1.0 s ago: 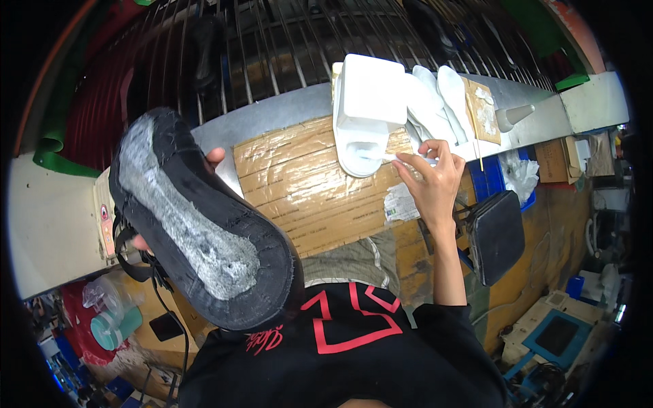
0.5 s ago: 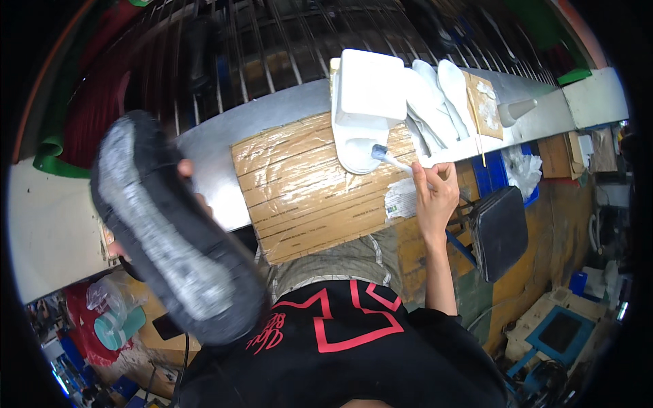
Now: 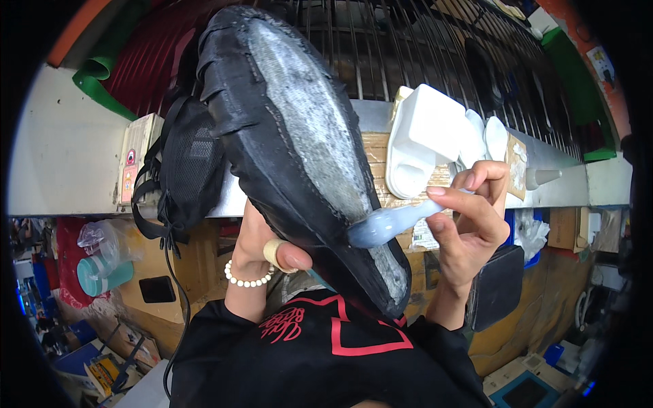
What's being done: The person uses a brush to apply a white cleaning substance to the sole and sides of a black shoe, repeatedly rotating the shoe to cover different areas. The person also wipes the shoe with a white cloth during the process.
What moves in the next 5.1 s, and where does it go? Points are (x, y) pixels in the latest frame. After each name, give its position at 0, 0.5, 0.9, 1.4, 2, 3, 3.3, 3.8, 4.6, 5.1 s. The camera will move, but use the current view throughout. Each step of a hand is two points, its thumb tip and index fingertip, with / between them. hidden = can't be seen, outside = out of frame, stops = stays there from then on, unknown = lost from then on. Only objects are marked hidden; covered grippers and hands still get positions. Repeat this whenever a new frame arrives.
black shoe: (304, 158) (319, 160) (332, 164) (351, 180) (356, 179) (335, 184) (332, 188) (315, 193) (278, 178) (283, 189)
white plastic brush: (408, 216) (398, 169) (421, 138) (444, 94) (450, 194) (431, 234) (432, 237) (433, 271) (399, 201) (399, 213)
left hand: (294, 268)/(319, 177) (333, 310)/(342, 180) (338, 319)/(355, 205) (353, 322)/(365, 216) (345, 328)/(366, 228) (328, 313)/(342, 175) (299, 294)/(327, 174) (217, 250)/(273, 178) (232, 218)/(229, 151) (187, 222)/(231, 161)
right hand: (406, 229)/(430, 190) (405, 192)/(437, 150) (439, 167)/(467, 131) (471, 137)/(497, 112) (428, 191)/(459, 144) (422, 235)/(440, 181) (422, 241)/(441, 188) (422, 262)/(433, 224) (409, 209)/(423, 170) (409, 209)/(414, 165)

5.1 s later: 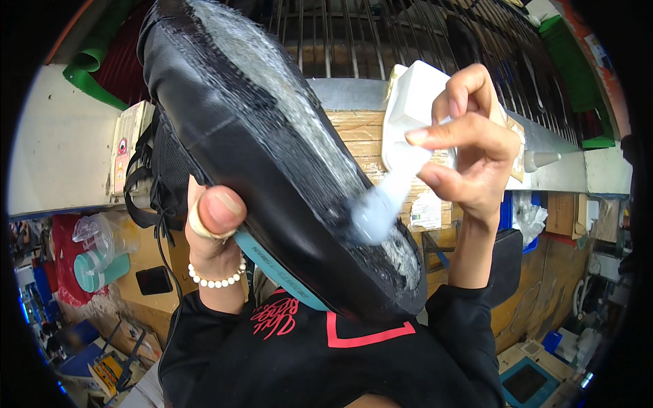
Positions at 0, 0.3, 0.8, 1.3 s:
black shoe: (276, 163) (277, 173) (296, 197) (297, 200)
white plastic brush: (398, 184) (425, 206) (410, 208) (402, 209)
left hand: (175, 201)/(221, 138) (159, 169)/(224, 114) (186, 136)/(260, 116) (201, 139)/(272, 122)
right hand: (408, 178)/(412, 132) (414, 207)/(421, 161) (406, 217)/(400, 162) (396, 219)/(393, 163)

